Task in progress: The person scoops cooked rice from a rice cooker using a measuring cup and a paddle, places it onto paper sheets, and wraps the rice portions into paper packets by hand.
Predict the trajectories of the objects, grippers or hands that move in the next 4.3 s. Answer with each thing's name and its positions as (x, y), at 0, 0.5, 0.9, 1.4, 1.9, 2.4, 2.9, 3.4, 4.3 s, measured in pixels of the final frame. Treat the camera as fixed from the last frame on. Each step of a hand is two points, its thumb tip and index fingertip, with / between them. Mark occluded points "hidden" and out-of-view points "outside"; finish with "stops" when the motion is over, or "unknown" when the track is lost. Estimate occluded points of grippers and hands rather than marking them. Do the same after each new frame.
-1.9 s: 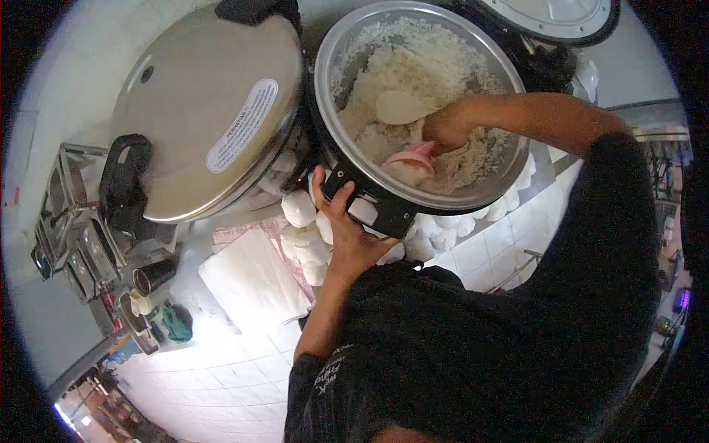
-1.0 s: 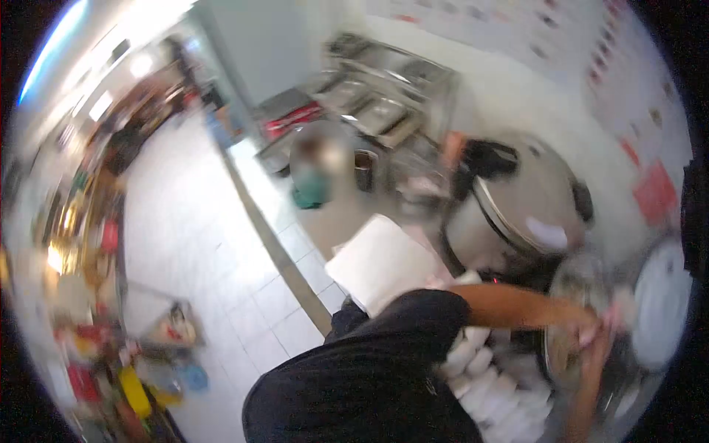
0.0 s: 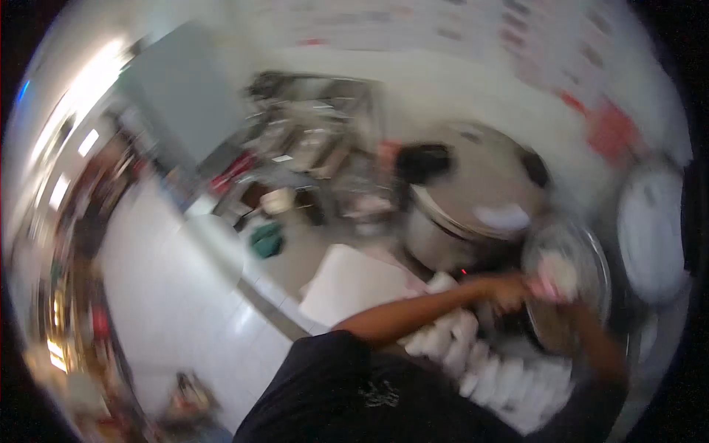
pink measuring cup: (551, 286) (556, 278) (558, 282) (551, 283) (554, 281) (554, 297) (557, 293) (559, 290) (519, 271)
white rice paddle: hidden hidden hidden (567, 292) (570, 278) (569, 298) (565, 298) (566, 298) hidden
portion of cooked rice: (557, 272) (565, 271) (568, 277) (557, 270) (560, 268) (565, 292) (565, 291) (562, 291) (520, 270)
left hand: (516, 308)/(522, 306) (533, 292)/(539, 280) (532, 293)/(541, 283) (533, 294)/(534, 296) (533, 290)/(529, 288) (538, 304)/(538, 297) (535, 301)/(541, 298) (531, 301)/(539, 295) (478, 324)/(475, 276)
right hand: (563, 300)/(566, 304) (537, 321)/(550, 318) (571, 315)/(578, 294) (575, 313)/(577, 329) (579, 294)/(584, 314) (576, 307)/(578, 328) (573, 313)/(579, 327) (577, 312)/(581, 326) (526, 327)/(527, 310)

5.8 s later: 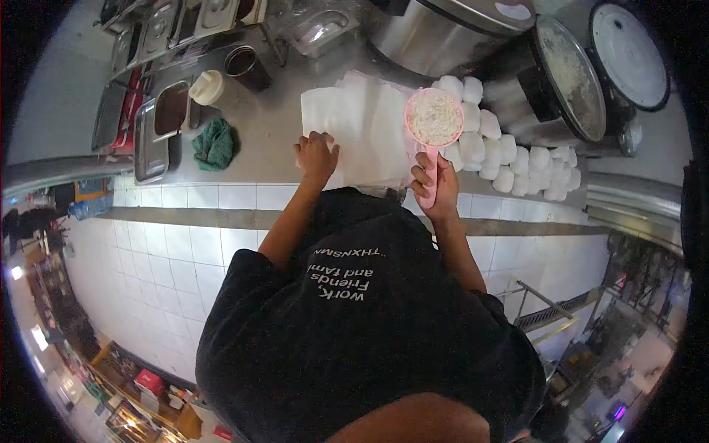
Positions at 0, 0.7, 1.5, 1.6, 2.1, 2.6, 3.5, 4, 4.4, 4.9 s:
pink measuring cup: (433, 117) (438, 121) (423, 113) (409, 113) (365, 115) hidden hidden hidden hidden hidden
white wrapping paper sheet: (353, 133) (365, 139) (366, 130) (357, 129) (355, 141) (357, 138) (359, 140) (357, 134) (356, 125) (357, 116)
portion of cooked rice: (433, 116) (437, 120) (421, 111) (407, 111) (361, 134) (353, 137) (353, 137) hidden hidden hidden
left hand: (335, 147)/(329, 142) (351, 146)/(336, 134) (331, 125)/(324, 123) (322, 134)/(315, 132) (327, 158)/(317, 142) (334, 182)/(332, 178) (323, 173)/(327, 167) (325, 118)/(320, 126) (351, 143)/(351, 128) (350, 159)/(360, 134)
right hand: (440, 152)/(432, 161) (444, 156)/(437, 164) (438, 144)/(428, 151) (427, 142)/(416, 142) (393, 136)/(393, 129) (520, 79)/(533, 65) (394, 165)/(393, 159) (393, 130)/(397, 131) (384, 112)/(394, 97) (370, 118)/(378, 98)

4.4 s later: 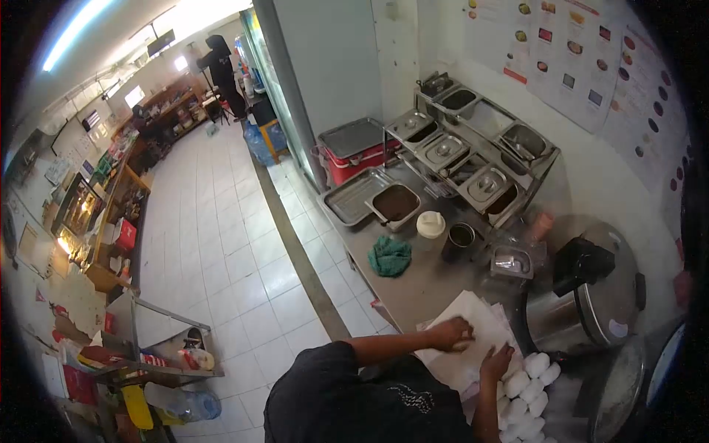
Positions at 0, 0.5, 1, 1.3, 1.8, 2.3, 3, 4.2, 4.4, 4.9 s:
white wrapping paper sheet: (472, 340) (478, 336) (475, 337) (478, 338) (477, 344) (471, 341) (469, 344) (473, 344) (503, 358) outside
left hand: (463, 348)/(472, 339) (450, 355)/(471, 347) (460, 345)/(470, 345) (465, 344)/(472, 345) (471, 346)/(485, 350) (479, 322)/(492, 325) (450, 328)/(461, 329) (462, 345)/(482, 335) (487, 369)/(508, 348) outside
right hand: (493, 347)/(507, 343) (483, 343)/(500, 336) (474, 345)/(476, 345) (487, 344)/(490, 346) (463, 358)/(469, 349) (460, 360)/(471, 347) (462, 370)/(472, 362) (475, 349)/(478, 347) (498, 355)/(515, 358) outside

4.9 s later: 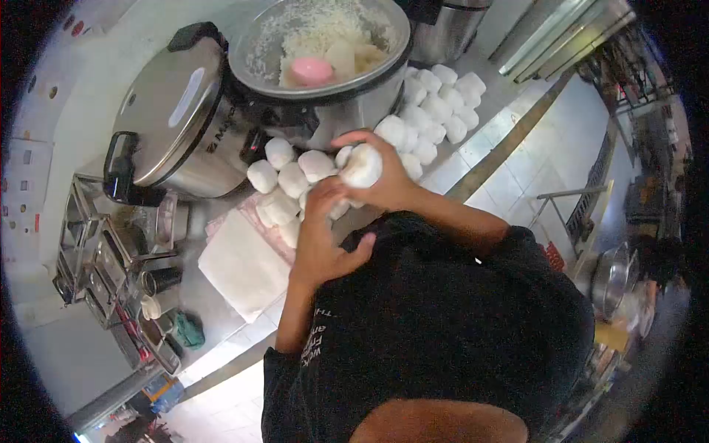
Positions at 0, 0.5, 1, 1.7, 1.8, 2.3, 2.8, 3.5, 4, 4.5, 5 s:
pink measuring cup: (311, 71) (311, 71) (311, 71) (302, 63) (301, 62) (227, 25) (114, 102) (188, 126) (202, 135) (202, 127) (202, 125)
white rice paddle: (340, 59) (340, 59) (340, 59) (340, 59) (340, 59) (340, 59) (333, 47) (337, 50) (320, 29) (323, 30) (325, 30)
white wrapping paper sheet: (360, 166) (431, 74) (420, 53) hidden hidden hidden hidden hidden hidden hidden hidden
left hand: (372, 231)/(344, 189) (318, 226)/(232, 160) (413, 156)/outside unknown
right hand: (338, 187)/(340, 146) (419, 87)/(436, 63) (344, 73)/(338, 75) unknown

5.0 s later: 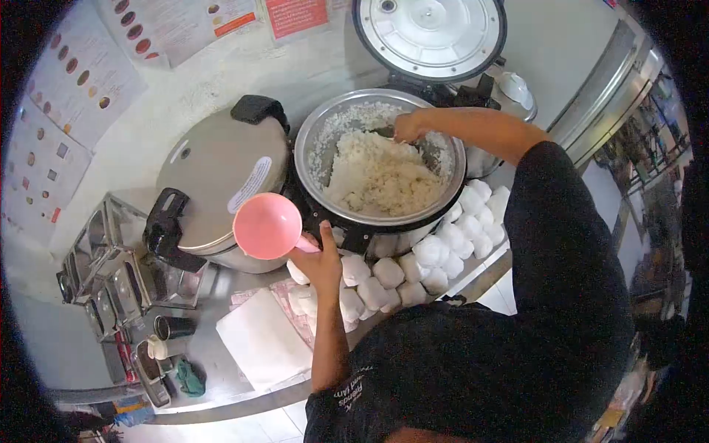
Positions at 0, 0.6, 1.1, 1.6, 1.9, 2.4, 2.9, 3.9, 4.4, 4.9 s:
pink measuring cup: (267, 226) (265, 227) (264, 223) (263, 229) (266, 238) (270, 243) (270, 238) (265, 238) (268, 239) (271, 240)
white rice paddle: (380, 132) (383, 153) hidden hidden hidden hidden hidden (357, 131) (341, 162) (374, 185)
left hand: (325, 222)/(296, 224) (324, 222)/(294, 222) (328, 221)/(293, 218) (326, 221)/(291, 219) (320, 218)/(299, 219) (326, 227)/(291, 225) (323, 223)/(309, 233) (323, 220)/(310, 232) (320, 222)/(309, 232) (326, 227)/(301, 226)
right hand: (396, 140)/(403, 141) (409, 161)/(412, 155) (409, 208)/(415, 202) (400, 130)/(402, 124) (389, 140)/(390, 137) (383, 148)/(392, 141) (379, 167)/(390, 151) (389, 124)/(389, 122) (348, 152)/(359, 139) (392, 184)/(397, 170)

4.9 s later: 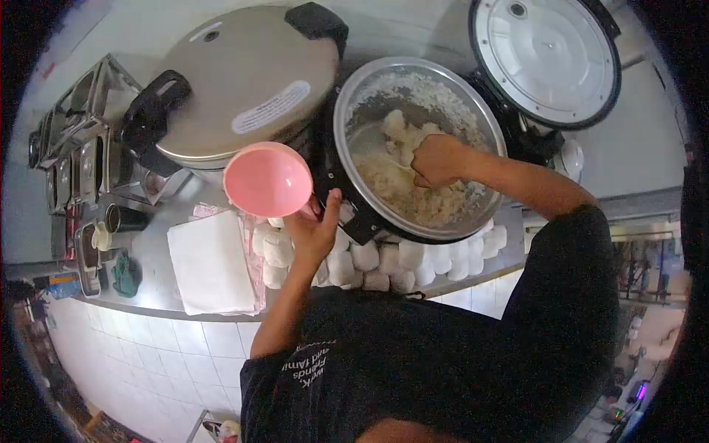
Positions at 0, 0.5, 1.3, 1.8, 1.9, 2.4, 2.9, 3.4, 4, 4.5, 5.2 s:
pink measuring cup: (268, 181) (264, 177) (254, 192) (259, 182) (265, 176) (300, 157) (305, 154) (399, 136) (443, 148) (428, 134) (418, 176)
white rice paddle: (400, 166) (408, 160) (420, 152) (418, 200) (413, 196) (397, 199) (410, 197) (474, 129) (488, 118) (475, 143) (459, 144)
portion of cooked rice: hidden hidden hidden hidden hidden hidden (395, 181) (467, 116) (449, 137) (431, 122) (423, 175)
left hand: (337, 194)/(309, 180) (337, 193)/(308, 180) (335, 196)/(295, 176) (336, 194)/(301, 177) (339, 191)/(307, 171) (343, 194)/(308, 177) (312, 219)/(292, 179) (376, 189)/(372, 150) (422, 179)/(421, 150) (409, 171)/(406, 148) (386, 208)/(393, 178)
right hand: (421, 179)/(433, 167) (414, 205)/(423, 194) (433, 173)/(447, 167) (440, 196)/(447, 188) (430, 198)/(438, 190) (404, 189)/(412, 190) (422, 190)/(426, 188) (493, 151)/(482, 155) (511, 156)/(504, 160) (510, 157)/(510, 167) (482, 138)/(494, 146)

